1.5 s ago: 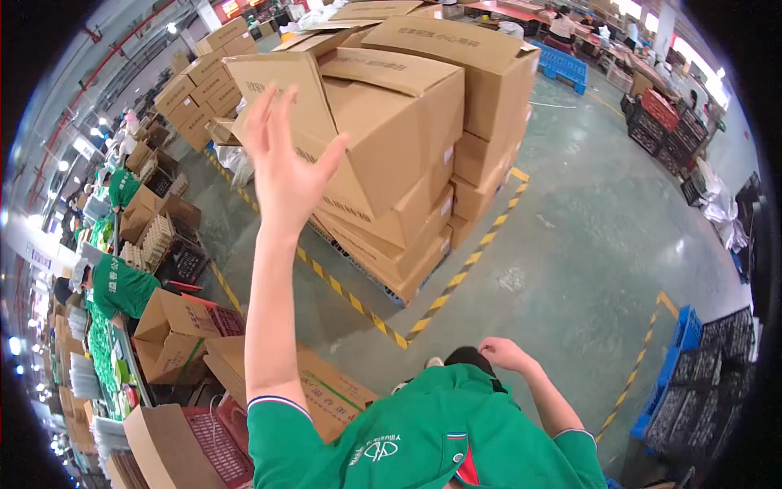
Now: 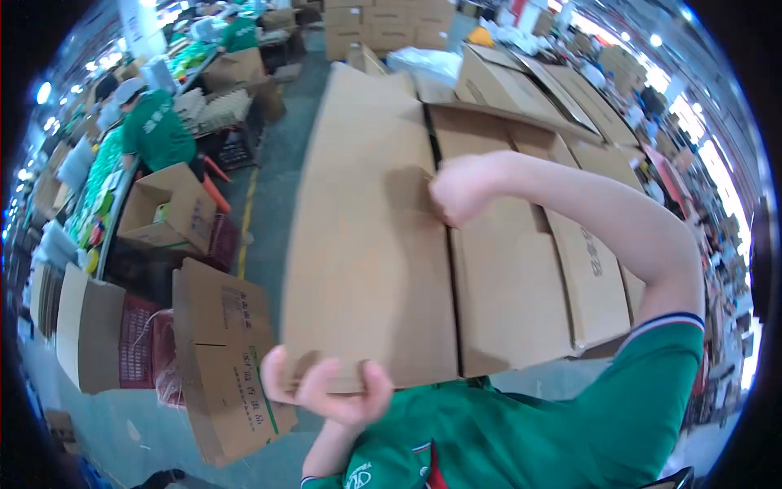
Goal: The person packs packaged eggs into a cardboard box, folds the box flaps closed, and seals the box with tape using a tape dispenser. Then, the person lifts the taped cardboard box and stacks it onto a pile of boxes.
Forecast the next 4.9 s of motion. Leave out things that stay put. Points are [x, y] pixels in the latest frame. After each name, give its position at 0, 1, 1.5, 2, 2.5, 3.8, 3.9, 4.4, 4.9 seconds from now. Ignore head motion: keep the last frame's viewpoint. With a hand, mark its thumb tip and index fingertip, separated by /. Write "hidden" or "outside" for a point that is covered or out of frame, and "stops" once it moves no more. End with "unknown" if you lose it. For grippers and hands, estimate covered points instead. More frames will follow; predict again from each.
large brown cardboard box with printed flaps: [470, 263] [425, 312] [479, 311] [531, 289] [543, 281] [568, 255] [575, 261] [615, 272] [599, 271]
flat cardboard divider sheet: hidden hidden [485, 176] [485, 176] [485, 176] [485, 176] [485, 176] [550, 164] [516, 166]
left hand: [362, 362]/[320, 359] [373, 363]/[356, 358] [367, 361]/[347, 354] [356, 405]/[358, 388] [444, 325]/[463, 293] [446, 266]/[450, 253] [455, 266]/[455, 251] [535, 269]/[536, 230] [470, 257]/[473, 209]
right hand: [453, 220]/[460, 213] [462, 212]/[466, 208] [480, 260]/[477, 230] [494, 288]/[489, 251] [499, 327]/[499, 285] [594, 242]/[603, 236] [625, 235]/[628, 227] [616, 332]/[626, 287] [611, 282]/[628, 260]

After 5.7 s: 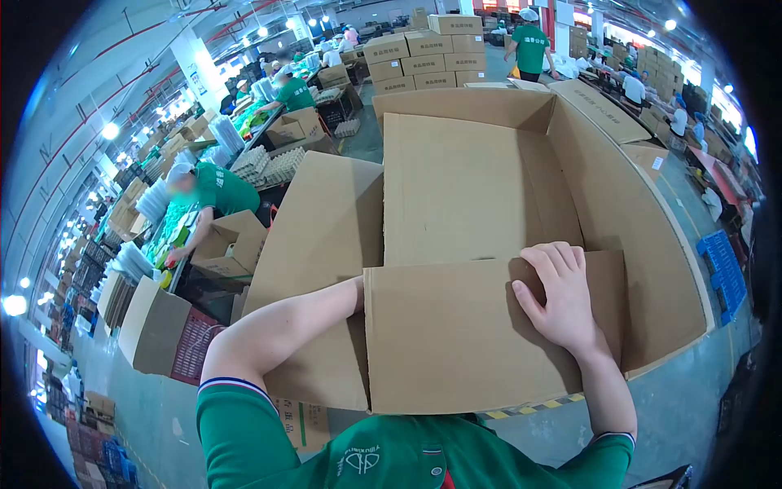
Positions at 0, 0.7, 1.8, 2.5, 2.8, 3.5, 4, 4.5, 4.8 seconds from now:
large brown cardboard box with printed flaps: [470, 257] [463, 254] [380, 361] [379, 339] [244, 378] [93, 481] [93, 481] hidden hidden
flat cardboard divider sheet: [455, 189] [446, 217] hidden hidden hidden hidden hidden hidden hidden
green paper sleeve with duck picture: hidden [268, 177] [277, 379] [154, 417] [136, 431] [118, 485] [95, 463] [89, 413] [90, 394]
left hand: [424, 251]/[433, 255] [241, 172]/[237, 142] [297, 405]/[290, 386] [159, 425]/[154, 415] [137, 441]/[128, 429] outside/[120, 486] [100, 469]/[98, 468] [76, 429]/[77, 426] [63, 413]/[62, 410]
right hand: [522, 284]/[528, 258] [504, 305]/[504, 278] [608, 301]/[646, 255] [346, 322]/[359, 306] [211, 350]/[215, 339] unknown

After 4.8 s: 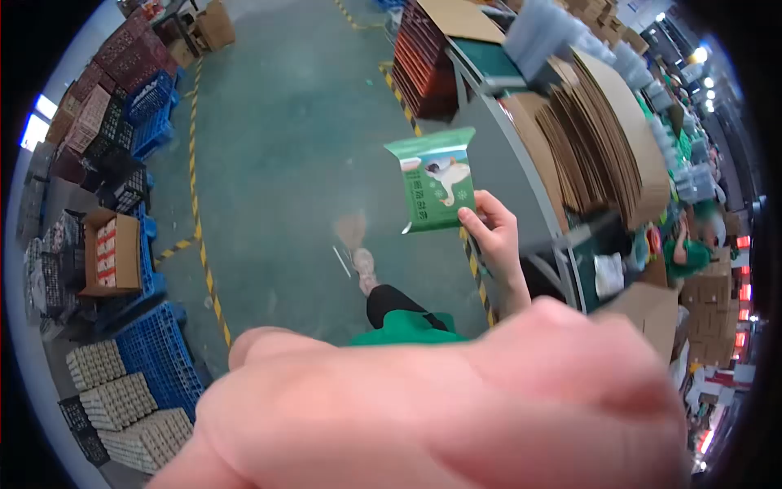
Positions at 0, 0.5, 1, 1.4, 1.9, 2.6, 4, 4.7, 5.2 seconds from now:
green paper sleeve with duck picture: [434, 181] [339, 12] outside outside outside outside outside outside outside
right hand: [460, 213]/[458, 210] [349, 22]/[352, 20] outside outside outside outside outside outside outside

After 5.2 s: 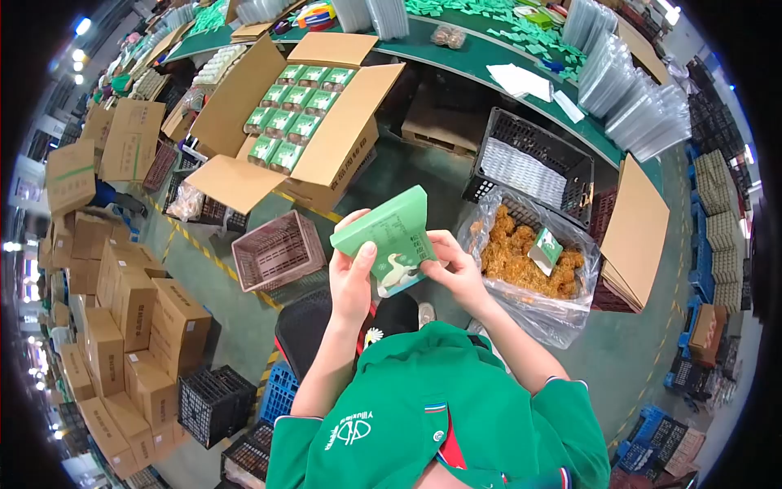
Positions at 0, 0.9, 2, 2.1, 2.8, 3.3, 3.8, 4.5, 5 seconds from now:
green paper sleeve with duck picture: [389, 242] [397, 88] [305, 24] [304, 25] [316, 31] [333, 13] [327, 24] [345, 18] [353, 0]
left hand: [372, 244]/[367, 212] [333, 137]/[340, 113] [285, 25]/[294, 28] [285, 28]/[296, 32] [300, 26]/[310, 29] [309, 4]/[317, 8] [302, 15]/[309, 19] [323, 11]/[329, 15] outside
right hand: [424, 269]/[416, 259] [407, 100]/[406, 98] [322, 28]/[319, 33] [317, 27]/[319, 31] [352, 26]/[351, 22] [462, 38]/[475, 49] [454, 43]/[464, 56] [454, 45]/[462, 32] [459, 39]/[463, 46]

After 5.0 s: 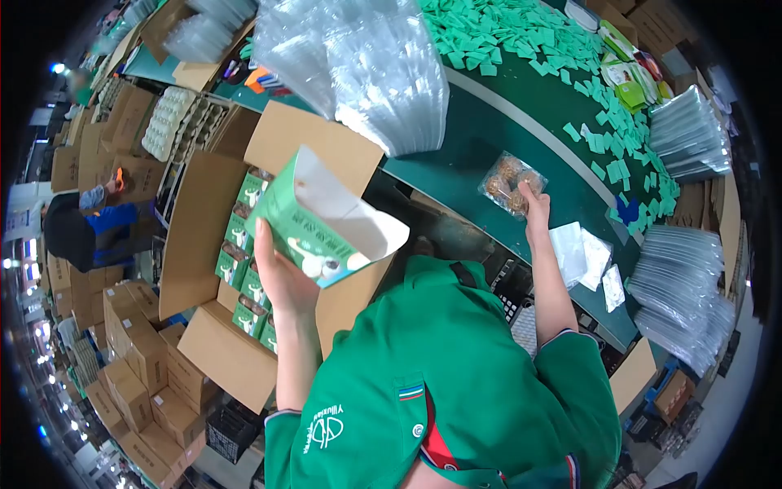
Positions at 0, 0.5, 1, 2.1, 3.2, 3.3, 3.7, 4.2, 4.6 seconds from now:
green paper sleeve with duck picture: [320, 222] [293, 248] [237, 293] [213, 297] [220, 294] [240, 278] [363, 227] [512, 190] [519, 174]
clear plastic four-egg pack: [512, 185] [543, 198] [500, 184] [525, 187] stops
left hand: [257, 222]/[282, 195] [223, 243]/[258, 213] [213, 305]/[213, 261] [206, 326]/[209, 287] [221, 307]/[228, 283] [237, 286]/[245, 266] [326, 216]/[360, 204] [494, 170]/[500, 175] [500, 142]/[513, 153]
right hand: [522, 185]/[523, 188] [612, 257]/[598, 180] [550, 213]/[550, 173] [276, 319]/[240, 275] [246, 310]/[229, 270] [252, 293]/[239, 249] [393, 277]/[409, 272] [526, 227]/[532, 215] [527, 211]/[533, 204]

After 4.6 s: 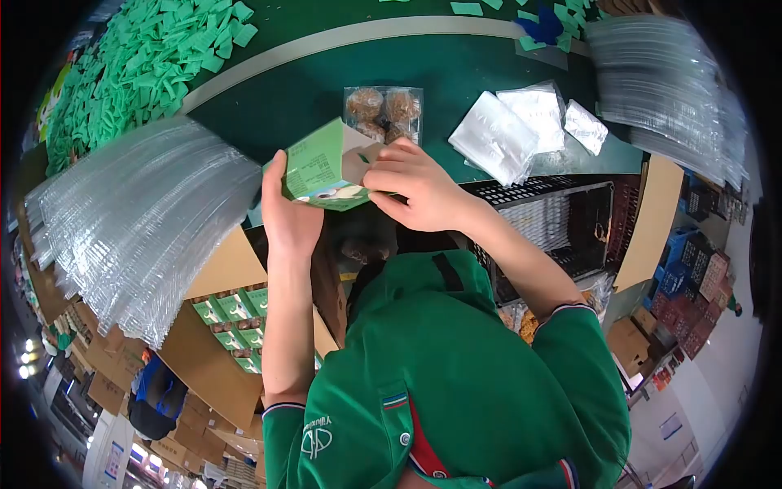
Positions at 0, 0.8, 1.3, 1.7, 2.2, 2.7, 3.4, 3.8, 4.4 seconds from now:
green paper sleeve with duck picture: [328, 167] [327, 166] [352, 159] [357, 158] [363, 173] [320, 263] [332, 424] [324, 434] [308, 435]
clear plastic four-egg pack: [384, 116] [376, 120] [396, 153] [394, 146] [399, 156] [381, 247] [315, 403] [309, 416] [294, 418]
left hand: [275, 157]/[303, 145] [297, 149]/[308, 146] [327, 120]/[340, 133] [333, 118]/[339, 132] [344, 155]/[334, 146] [314, 328]/[296, 269] [301, 429]/[299, 407] [322, 442]/[316, 421] [314, 441]/[306, 420]
right hand: [375, 197]/[372, 189] [381, 142]/[381, 89] [410, 175]/[402, 123] [401, 167]/[397, 114] [392, 145]/[402, 127] [370, 238]/[380, 207] [297, 420]/[295, 404] [291, 432]/[287, 418] [277, 436]/[271, 424]

